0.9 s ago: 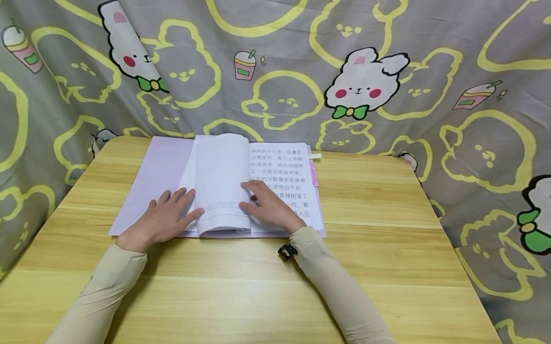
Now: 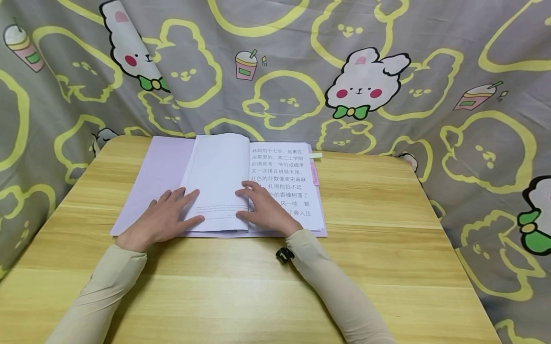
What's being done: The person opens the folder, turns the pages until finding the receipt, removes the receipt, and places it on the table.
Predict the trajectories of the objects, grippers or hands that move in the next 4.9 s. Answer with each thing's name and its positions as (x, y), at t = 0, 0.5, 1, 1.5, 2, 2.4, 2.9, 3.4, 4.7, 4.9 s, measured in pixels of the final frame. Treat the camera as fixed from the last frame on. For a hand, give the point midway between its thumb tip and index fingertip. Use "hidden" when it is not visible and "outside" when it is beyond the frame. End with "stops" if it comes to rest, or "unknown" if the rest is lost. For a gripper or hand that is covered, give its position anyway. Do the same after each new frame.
right hand: (236, 205) (241, 198) (266, 177) (300, 162) (319, 160) (318, 166) (312, 171) (313, 168) (309, 166) (307, 163)

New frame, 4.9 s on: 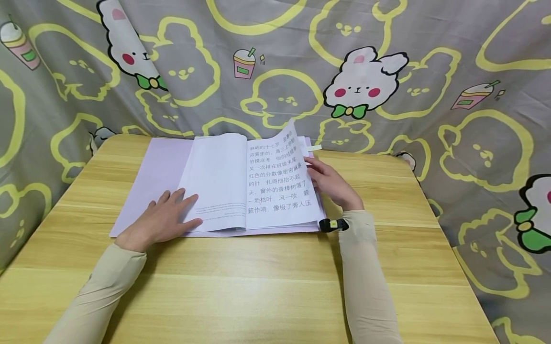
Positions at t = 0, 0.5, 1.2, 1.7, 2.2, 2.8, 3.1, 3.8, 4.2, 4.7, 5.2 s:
white page with large Chinese text: (279, 178) (277, 180) (272, 176) (263, 176) (253, 178) (244, 181) (241, 182) (229, 184) (224, 183) (218, 182) (215, 182)
right hand: (306, 162) (295, 159) (276, 166) (269, 172) (263, 177) (258, 183) (255, 185) (247, 190) (244, 191) (239, 197) (238, 201)

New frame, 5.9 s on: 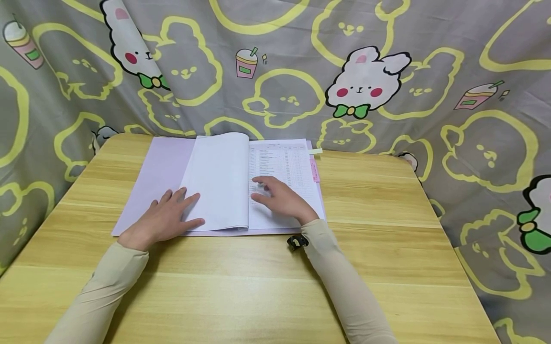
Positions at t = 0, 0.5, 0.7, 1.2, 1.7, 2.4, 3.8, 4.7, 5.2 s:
white page with printed table: (282, 179) (282, 179) (282, 179) (282, 179) (282, 179) (281, 183) (279, 179) (279, 179) (269, 177)
right hand: (252, 188) (269, 177) (277, 173) (295, 168) (306, 167) (310, 167) (301, 166) (284, 169) (274, 172)

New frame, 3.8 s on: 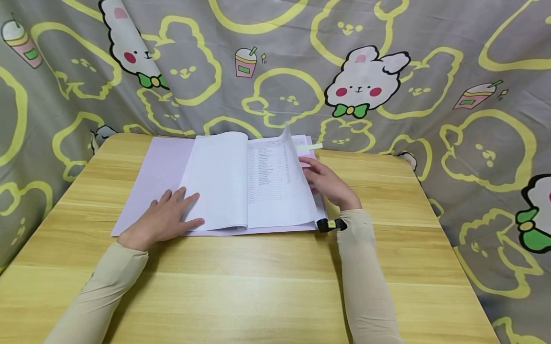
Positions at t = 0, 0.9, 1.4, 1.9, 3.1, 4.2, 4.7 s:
white page with printed table: (278, 179) (278, 178) (269, 177) (257, 179) (223, 179) (218, 180) (218, 179)
right hand: (301, 165) (283, 168) (274, 172) (266, 176) (250, 185) (244, 196) (276, 172)

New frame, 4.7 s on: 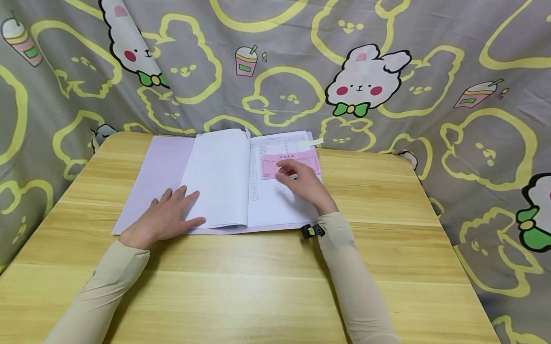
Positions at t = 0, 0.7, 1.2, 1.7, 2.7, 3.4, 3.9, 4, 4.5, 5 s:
pink receipt: (290, 164) (290, 164) (290, 168) (289, 168) (307, 167) (330, 167) (342, 170) (343, 171) (346, 177) (345, 179)
right hand: (277, 171) (324, 164) (320, 172) (318, 175) (338, 171) (361, 173) (371, 178) (372, 179) (375, 182) (381, 179)

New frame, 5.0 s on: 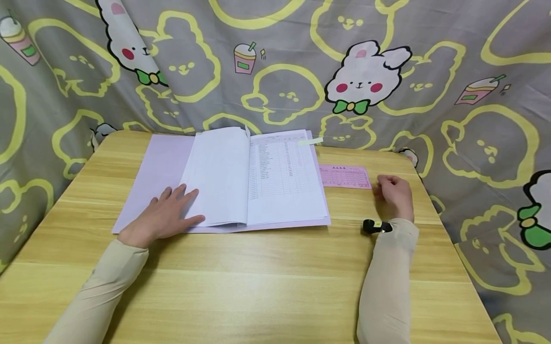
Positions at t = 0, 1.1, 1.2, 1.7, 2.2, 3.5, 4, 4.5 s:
purple folder: (218, 183) (218, 183) (218, 183) (216, 182) (217, 180) (225, 175) (233, 172) (247, 175)
white page with printed table: (218, 177) (218, 177) (218, 177) (218, 177) (216, 174) (228, 169) (235, 167) (275, 169)
left hand: (200, 204) (143, 176) (127, 172) (118, 179) (111, 166) (146, 149) (179, 167) (209, 184)
right hand: (381, 177) (321, 219) (319, 223) (319, 226) (319, 226) (320, 225) (320, 221) (321, 221)

